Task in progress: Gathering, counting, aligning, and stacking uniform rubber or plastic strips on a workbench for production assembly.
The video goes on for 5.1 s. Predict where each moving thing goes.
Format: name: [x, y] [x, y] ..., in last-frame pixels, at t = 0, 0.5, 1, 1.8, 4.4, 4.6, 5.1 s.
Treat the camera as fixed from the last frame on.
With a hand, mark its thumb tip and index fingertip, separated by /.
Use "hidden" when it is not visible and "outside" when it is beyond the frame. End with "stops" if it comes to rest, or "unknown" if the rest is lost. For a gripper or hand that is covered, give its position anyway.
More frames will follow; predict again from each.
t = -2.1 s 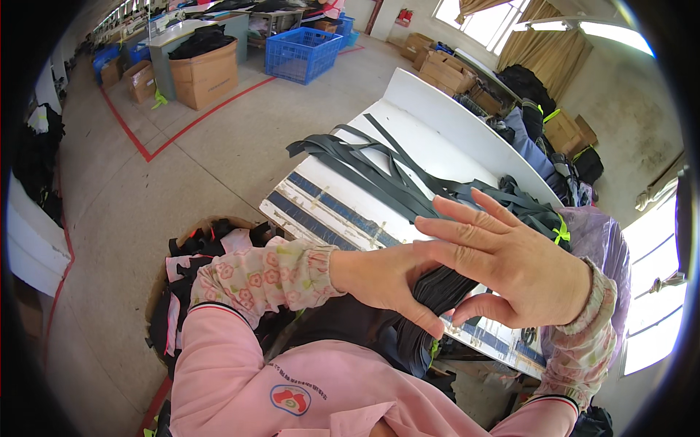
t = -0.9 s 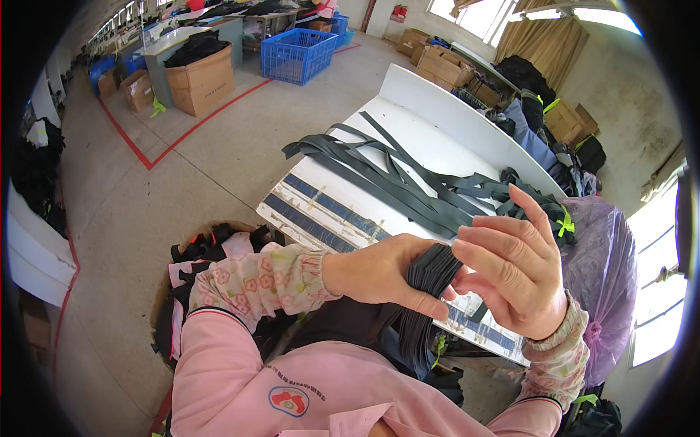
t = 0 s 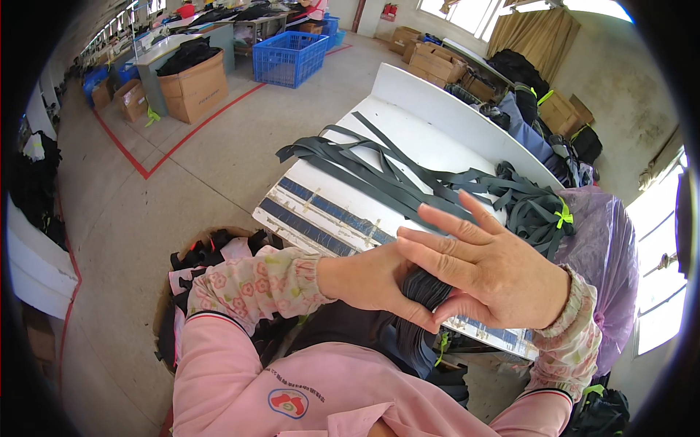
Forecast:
stack of dark gray strips: [416, 308] [419, 303] [435, 317] [564, 284] [493, 235] [479, 233] [503, 267]
left hand: [433, 332]/[453, 292] [425, 337]/[453, 295] [449, 309]/[456, 259] [591, 255]/[587, 250] unknown
right hand: [445, 322]/[408, 236] [442, 327]/[406, 253] [450, 278]/[438, 235] [517, 306]/[514, 262] [444, 365]/[454, 355] [439, 366]/[451, 358] [441, 383]/[454, 372]

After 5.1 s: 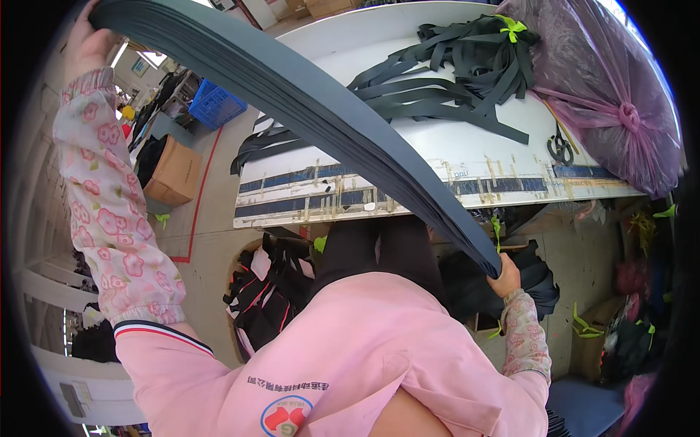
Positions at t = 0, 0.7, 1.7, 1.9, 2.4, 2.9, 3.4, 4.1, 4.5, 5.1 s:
stack of dark gray strips: [334, 122] [344, 185] [291, 206] [286, 205] [291, 203] [304, 202] [297, 205] [340, 203] [359, 201] [418, 191]
right hand: [490, 275]/[497, 257] [551, 192]/[545, 173] [265, 193]/[263, 186] [260, 206]/[260, 199] [268, 201]/[268, 192] [270, 201]/[270, 192] [268, 203]/[269, 195] [384, 208]/[368, 192] [387, 206]/[375, 193] [373, 212]/[366, 193]

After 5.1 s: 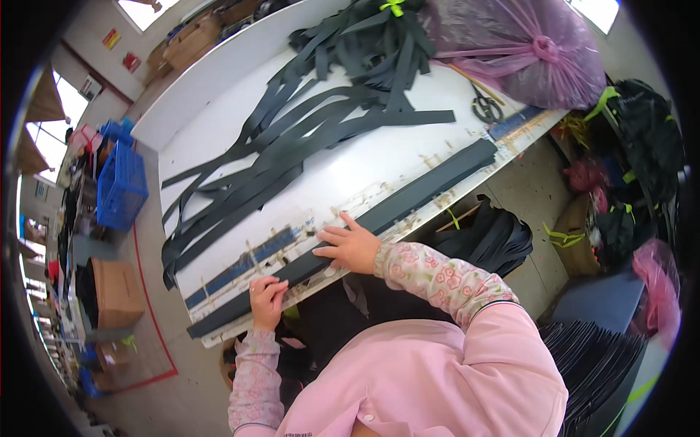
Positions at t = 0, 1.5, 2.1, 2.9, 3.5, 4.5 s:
stack of dark gray strips: [372, 222] [386, 208] [394, 211] [316, 262] [299, 272] [308, 266]
small white chalk piece: [334, 271] [334, 271] [334, 271] [340, 271] [298, 272] [322, 260]
left hand: [285, 289]/[285, 285] [274, 293]/[271, 291] [281, 289]/[279, 286] [298, 285]/[294, 278] [302, 281]/[298, 280] [305, 280]/[299, 279]
right hand: [336, 266]/[319, 251] [437, 181]/[440, 157] [462, 154]/[466, 147] [352, 276]/[345, 268] [306, 270]/[303, 264] [330, 259]/[329, 253]

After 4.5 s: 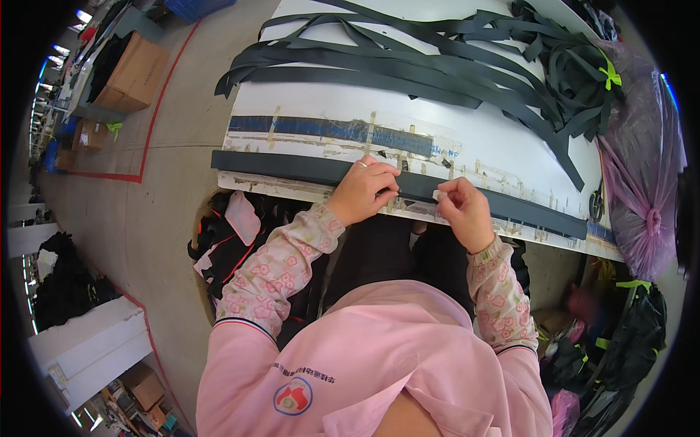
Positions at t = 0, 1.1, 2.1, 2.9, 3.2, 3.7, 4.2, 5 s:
stack of dark gray strips: [411, 186] [455, 194] [403, 184] [445, 193] [447, 192] [415, 187] [404, 184] [444, 191]
small white chalk piece: [439, 196] [554, 227] [417, 196] [534, 218] [541, 219] [488, 190] [418, 191] [532, 212]
left hand: [395, 196]/[392, 191] [380, 192]/[377, 185] [388, 188]/[392, 178] [385, 195]/[384, 179] [386, 194]/[384, 177] [388, 176]/[394, 169] [390, 187]/[395, 176] [382, 187]/[386, 177]
right hand: [440, 198]/[441, 192] [492, 210]/[495, 208] [403, 194]/[404, 189] [491, 215]/[492, 213] [493, 213]/[492, 210] [434, 188]/[434, 171] [404, 194]/[404, 190] [493, 209]/[493, 207]

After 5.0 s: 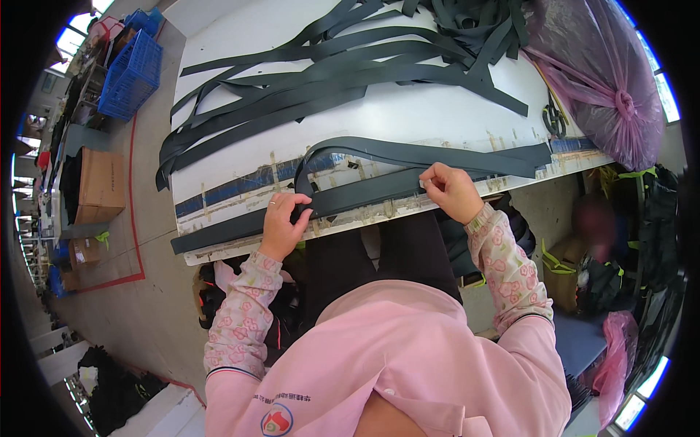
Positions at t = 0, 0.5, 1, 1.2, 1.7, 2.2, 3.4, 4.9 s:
stack of dark gray strips: [370, 190] [374, 189] [354, 194] [339, 200] [335, 200] [326, 200] [373, 190] [327, 198]
small white chalk piece: [422, 184] [418, 186] [390, 211] [365, 226] [360, 226] [324, 212] [419, 188] [326, 213]
right hand: [427, 184]/[428, 182] [421, 187]/[422, 186] [397, 214]/[389, 209] [370, 225]/[355, 211] [368, 227]/[347, 209] [327, 212]/[327, 205] [424, 187]/[424, 185] [330, 213]/[329, 209]

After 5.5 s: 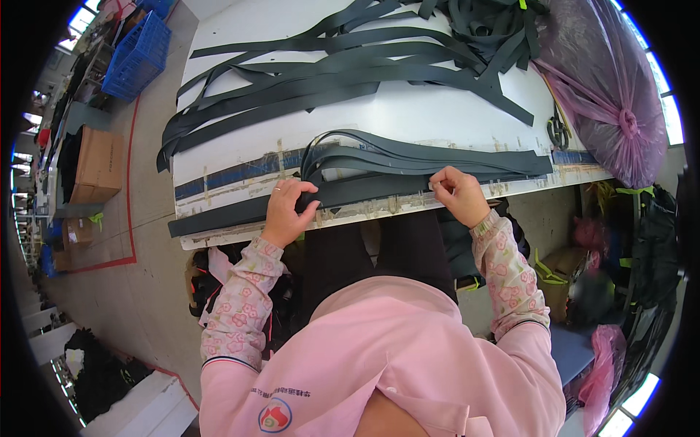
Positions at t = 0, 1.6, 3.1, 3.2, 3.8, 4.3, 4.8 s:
stack of dark gray strips: [366, 187] [337, 190] [376, 184] [375, 184] [347, 191] [344, 190] [332, 188]
small white chalk piece: [432, 187] [335, 200] [424, 182] [423, 185] [377, 216] [381, 209] [330, 200]
left hand: [315, 204]/[312, 192] [322, 201]/[328, 180] [320, 208]/[319, 183] [319, 207]/[319, 182] [323, 205]/[325, 182] [322, 203]/[326, 182] [318, 197]/[317, 171]
right hand: [436, 187]/[435, 183] [339, 201]/[339, 197] [428, 182]/[429, 181] [429, 182]/[428, 180] [382, 215]/[365, 202] [384, 209]/[366, 187] [332, 201]/[333, 196]

